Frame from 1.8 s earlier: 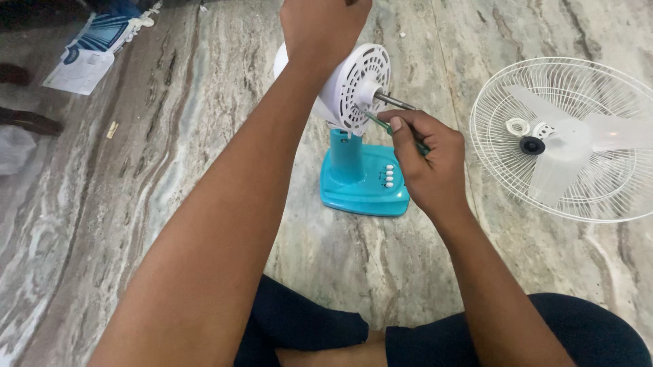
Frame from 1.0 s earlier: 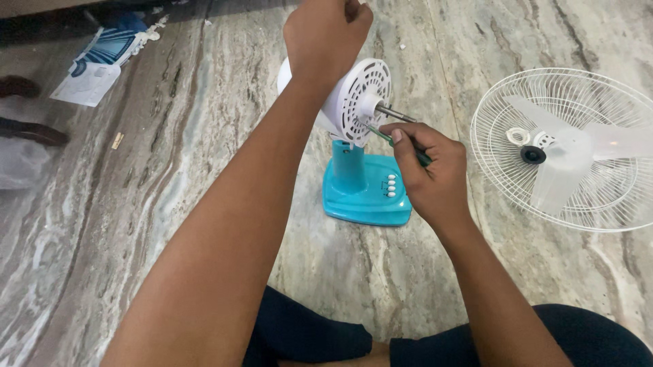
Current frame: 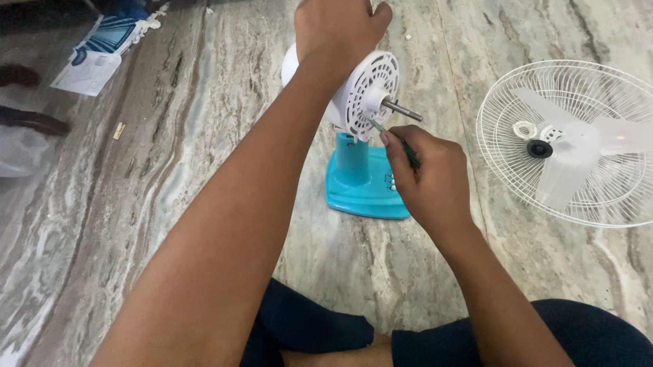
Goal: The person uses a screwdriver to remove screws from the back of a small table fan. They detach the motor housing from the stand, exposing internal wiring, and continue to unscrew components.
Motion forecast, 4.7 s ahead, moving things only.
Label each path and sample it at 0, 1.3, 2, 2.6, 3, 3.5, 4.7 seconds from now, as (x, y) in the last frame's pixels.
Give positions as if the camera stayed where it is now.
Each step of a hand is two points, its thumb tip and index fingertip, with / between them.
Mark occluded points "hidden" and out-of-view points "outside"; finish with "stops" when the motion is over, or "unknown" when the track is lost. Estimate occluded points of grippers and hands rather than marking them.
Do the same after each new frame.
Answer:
green-handled screwdriver: (394, 140) (389, 133) (382, 134) (387, 139) (379, 132) stops
left hand: (384, 10)/(364, 21) (384, 0)/(364, 31) (393, 10)/(372, 34) (390, 4)/(372, 37) (391, 4)/(373, 35) (392, 5)/(374, 31) (389, 3)/(373, 41)
right hand: (388, 140)/(387, 137) (390, 140)/(384, 120) (385, 144)/(378, 125) (390, 141)/(379, 121) (382, 146)/(381, 129) (371, 144)/(382, 130) (378, 140)/(383, 128)

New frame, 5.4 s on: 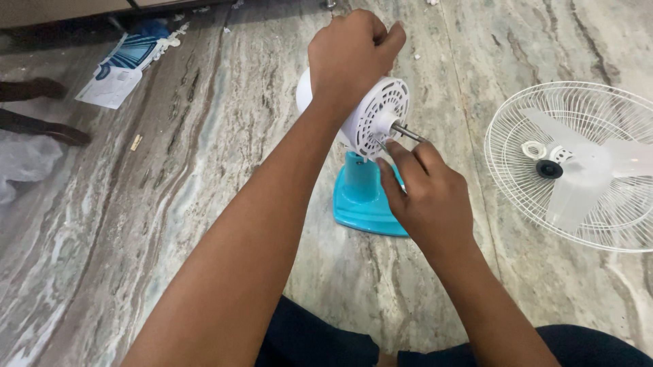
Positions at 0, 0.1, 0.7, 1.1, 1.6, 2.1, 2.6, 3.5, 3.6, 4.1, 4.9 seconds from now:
green-handled screwdriver: (386, 148) (390, 155) (388, 149) (389, 152) (399, 158) (389, 149) (387, 144) (402, 157) (402, 159) (395, 156) (403, 158)
left hand: (401, 29)/(383, 56) (399, 30)/(382, 54) (399, 30)/(381, 59) (396, 28)/(382, 61) (380, 47)/(384, 75) (366, 92)/(381, 70) stops
right hand: (383, 164)/(389, 145) (386, 162)/(392, 148) (409, 165)/(393, 142) (393, 163)/(390, 149) (393, 161)/(399, 152) (389, 161)/(392, 145) (403, 164)/(388, 142) (396, 152)/(394, 145) (397, 152)/(394, 145) (406, 162)/(389, 144) (398, 158)/(393, 144)

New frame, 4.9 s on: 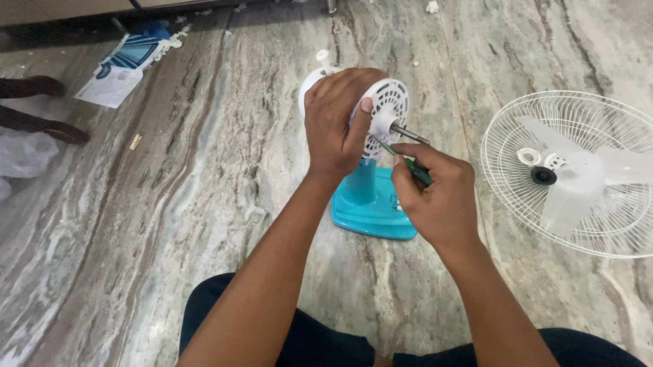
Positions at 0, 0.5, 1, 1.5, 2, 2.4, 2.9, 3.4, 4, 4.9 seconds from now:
green-handled screwdriver: (403, 161) (404, 159) (403, 161) (404, 161) (403, 156) (390, 153) (390, 153) (387, 152) (398, 150) (394, 145)
right hand: (398, 161)/(394, 148) (401, 160)/(396, 148) (399, 161)/(394, 149) (399, 161)/(394, 148) (408, 169)/(390, 143) (392, 166)/(393, 152) (391, 161)/(393, 150) (391, 165)/(390, 150) (412, 165)/(390, 143) (402, 163)/(396, 143)

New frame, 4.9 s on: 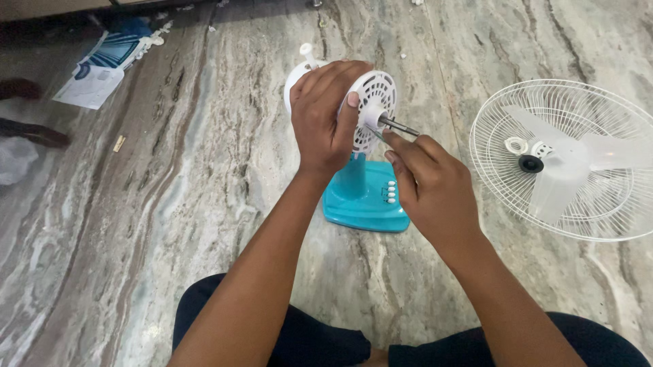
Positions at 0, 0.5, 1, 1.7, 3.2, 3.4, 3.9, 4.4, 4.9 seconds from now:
green-handled screwdriver: (384, 139) (387, 148) (381, 141) (382, 144) (381, 146) (387, 152) stops
right hand: (392, 156)/(385, 136) (389, 158)/(383, 139) (398, 162)/(382, 137) (393, 161)/(385, 140) (387, 159)/(382, 139) (390, 157)/(388, 150) (389, 158)/(388, 142) (389, 156)/(389, 143) (388, 154)/(391, 151)

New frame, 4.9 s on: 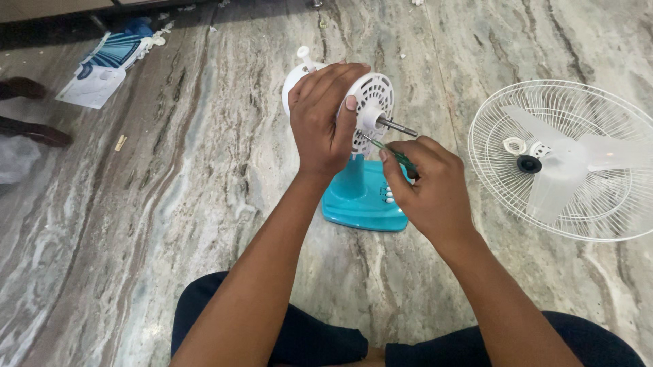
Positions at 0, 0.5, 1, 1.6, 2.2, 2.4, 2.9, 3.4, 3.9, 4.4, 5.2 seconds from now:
right hand: (385, 154)/(388, 151) (399, 158)/(388, 142) (393, 154)/(391, 150) (381, 159)/(384, 151) (386, 159)/(385, 150) (388, 156)/(386, 149) (387, 163)/(383, 147) (384, 163)/(386, 149) (386, 158)/(384, 148) (383, 161)/(385, 150) (381, 161)/(383, 150)

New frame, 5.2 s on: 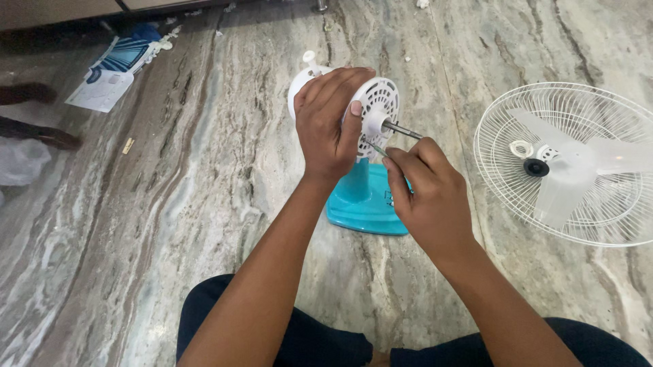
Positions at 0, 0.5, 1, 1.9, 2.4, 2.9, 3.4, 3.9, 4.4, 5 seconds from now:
green-handled screwdriver: (384, 153) (399, 156) (395, 161) (387, 154) (386, 153) (378, 158) (374, 165) (425, 169) (485, 124) (464, 169)
right hand: (386, 163)/(388, 152) (396, 163)/(396, 152) (389, 160)/(392, 154) (373, 146)/(377, 133) (370, 145)/(378, 134) (371, 155)/(368, 131) (369, 159)/(375, 140) (411, 139)/(421, 131) (470, 112)/(475, 114) (460, 180)/(464, 179)

